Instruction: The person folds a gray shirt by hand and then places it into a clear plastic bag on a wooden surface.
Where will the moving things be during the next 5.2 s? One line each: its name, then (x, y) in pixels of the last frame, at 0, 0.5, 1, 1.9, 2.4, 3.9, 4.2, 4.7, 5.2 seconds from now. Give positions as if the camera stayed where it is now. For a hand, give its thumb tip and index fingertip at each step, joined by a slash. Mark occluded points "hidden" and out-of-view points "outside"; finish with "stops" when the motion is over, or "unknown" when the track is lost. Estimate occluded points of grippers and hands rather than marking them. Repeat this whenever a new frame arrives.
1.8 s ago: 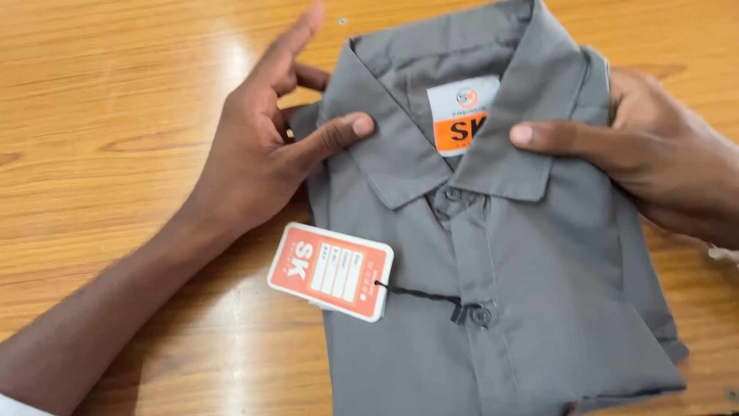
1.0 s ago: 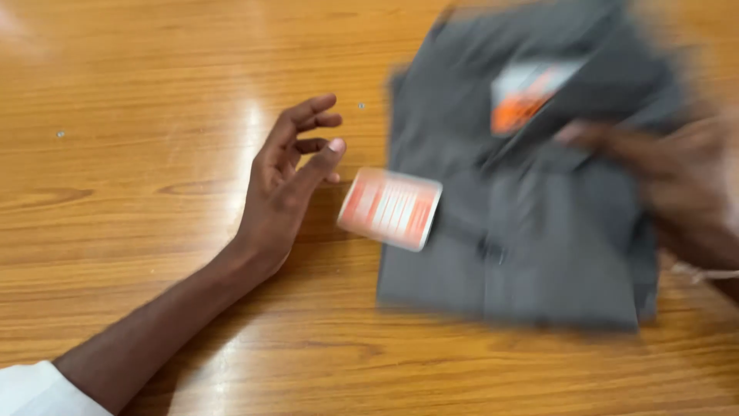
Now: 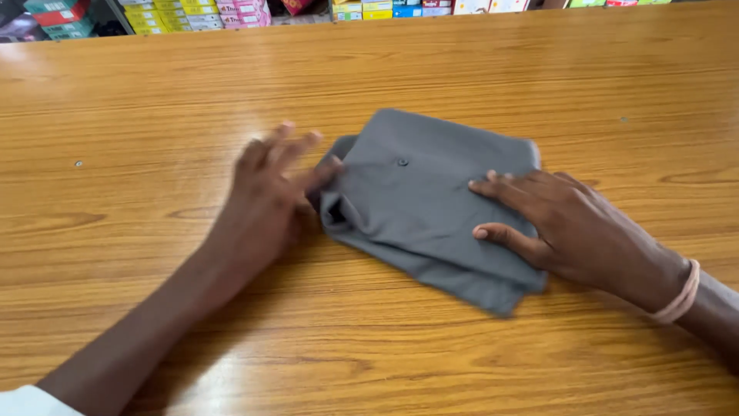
gray collared shirt: (436, 206) (447, 255) (446, 268) (435, 260) (440, 218) (430, 221) (425, 221) (436, 254) (441, 258)
left hand: (302, 215)/(338, 177) (361, 209)/(340, 169) (333, 190)/(339, 201) (371, 320)/(355, 249) (378, 243)/(355, 206) (355, 218)/(340, 180) (405, 279)/(391, 192) (415, 278)/(396, 195) (408, 301)/(400, 207)
right hand: (472, 231)/(468, 187) (483, 212)/(482, 174) (501, 189)/(505, 149) (494, 215)/(502, 159) (509, 198)/(531, 150) (486, 217)/(510, 146) (453, 279)/(439, 198) (448, 293)/(434, 222) (475, 236)/(480, 158)

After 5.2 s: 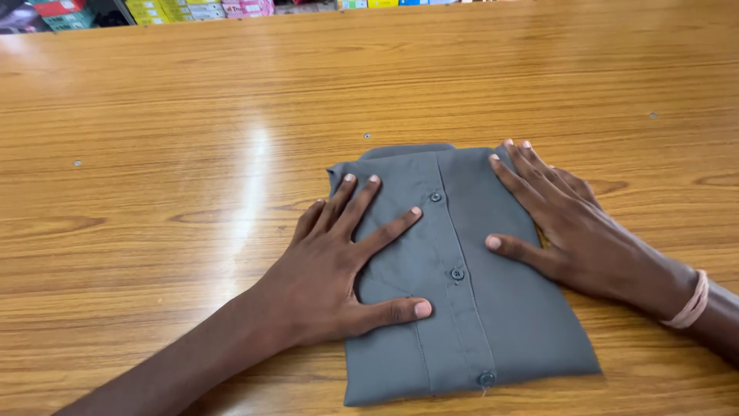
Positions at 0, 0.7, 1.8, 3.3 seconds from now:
gray collared shirt: (456, 272) (467, 290) (499, 193) (444, 217)
left hand: (422, 320)/(410, 216) (418, 309)/(399, 212) (355, 235)/(340, 198) (381, 290)/(344, 131)
right hand: (491, 247)/(495, 161) (488, 243)/(478, 169) (606, 151)/(556, 171) (511, 238)/(502, 190)

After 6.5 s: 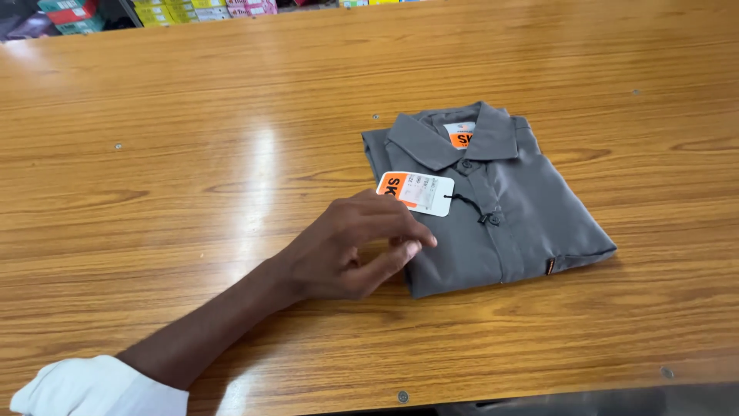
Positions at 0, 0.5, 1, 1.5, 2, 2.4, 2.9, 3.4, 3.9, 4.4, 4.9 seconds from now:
gray collared shirt: (485, 202) (485, 202) (485, 202) (485, 202) (485, 202) (533, 254) (541, 281) (463, 289) (449, 218) (433, 243) (422, 228)
clear plastic bag: hidden (533, 219) (496, 201) (490, 171) (289, 95) (306, 113) (314, 119) (340, 104) (261, 114) (332, 96) (378, 73)
left hand: (405, 249)/(423, 248) (369, 169)/(372, 182) (333, 125)/(316, 100) (402, 244)/(428, 220) (324, 135)/(302, 129) (325, 158)/(327, 151) (342, 187)/(352, 153) (358, 160)/(370, 132) (360, 154)/(369, 122) (401, 179)/(423, 139) (393, 146)/(420, 123)

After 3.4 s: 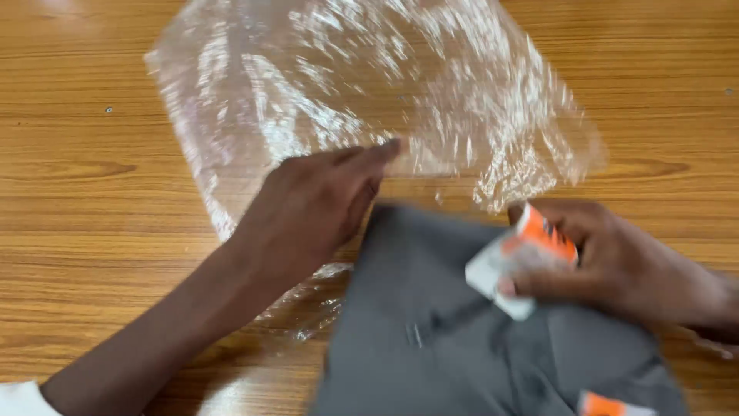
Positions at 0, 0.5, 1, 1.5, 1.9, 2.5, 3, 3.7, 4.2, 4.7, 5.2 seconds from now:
gray collared shirt: (491, 335) (482, 248) (459, 276) (449, 261) (444, 229) (474, 236) (449, 194) (440, 182) (454, 168) (467, 147) (445, 164)
clear plastic bag: (358, 110) (254, 125) (345, 110) (410, 87) (401, 82) (418, 78) (418, 78) (418, 78) (418, 78) (371, 73) (384, 81)
left hand: (376, 185)/(395, 148) (379, 182)/(393, 141) (430, 223)/(465, 178) (423, 189)/(465, 169) (408, 202)/(455, 177) (528, 404)/(546, 352) (467, 315)/(447, 188) (447, 281)/(433, 183) (454, 276)/(431, 200) (508, 327)/(476, 228) (481, 298)/(467, 212)
right hand: (517, 287)/(531, 264) (537, 189)/(531, 173) (506, 254)/(505, 223) (527, 253)/(510, 205) (522, 213)/(516, 152) (545, 161)/(549, 118) (549, 177)/(547, 120) (529, 277)/(470, 230) (541, 192)/(522, 145) (552, 149)/(538, 101) (547, 191)/(492, 169)

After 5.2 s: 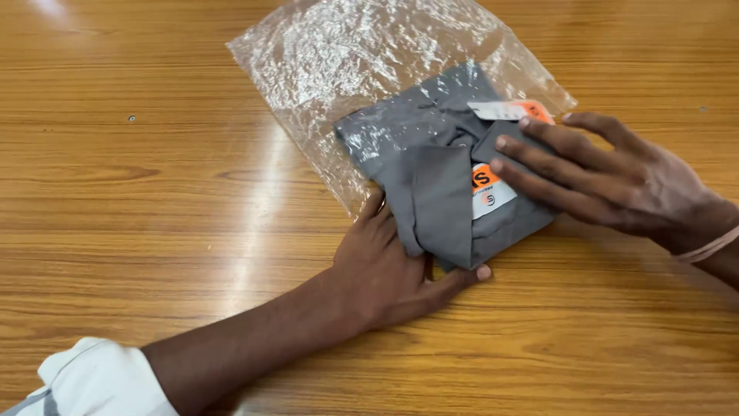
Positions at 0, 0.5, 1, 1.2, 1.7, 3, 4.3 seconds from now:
gray collared shirt: (450, 162) (433, 133) (425, 136) (426, 137) (416, 132) (424, 96) (465, 206)
clear plastic bag: (398, 83) (374, 79) (374, 92) (375, 89) (377, 88) (466, 155) (454, 269)
left hand: (486, 278)/(471, 204) (482, 280)/(439, 196) (481, 276)/(439, 193) (480, 279)/(438, 198) (481, 282)/(453, 186) (502, 271)/(494, 231) (423, 198)/(412, 142)
right hand: (543, 185)/(495, 164) (532, 133)/(477, 118) (464, 193)/(435, 141) (448, 194)/(427, 131) (481, 192)/(449, 125) (456, 185)/(439, 136) (523, 149)/(514, 143)

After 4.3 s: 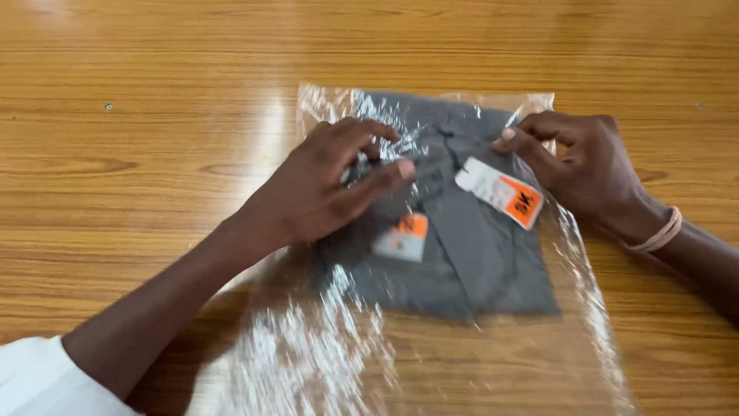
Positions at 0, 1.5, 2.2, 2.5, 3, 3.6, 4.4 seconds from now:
gray collared shirt: (436, 206) (461, 195) (461, 195) (461, 195) (458, 177) (466, 172) (441, 123)
clear plastic bag: (427, 272) (469, 261) (469, 261) (469, 261) (463, 239) (464, 224) (444, 188)
left hand: (403, 197)/(395, 139) (365, 160)/(350, 103) (366, 167)/(369, 110) (385, 210)/(397, 144) (378, 204)/(383, 133) (393, 239)/(417, 171) (362, 185)/(370, 134)
right hand: (508, 148)/(501, 142) (509, 164)/(487, 118) (516, 149)/(503, 106) (519, 141)/(510, 110) (500, 172)/(493, 115) (499, 164)/(520, 125) (517, 149)/(524, 120)

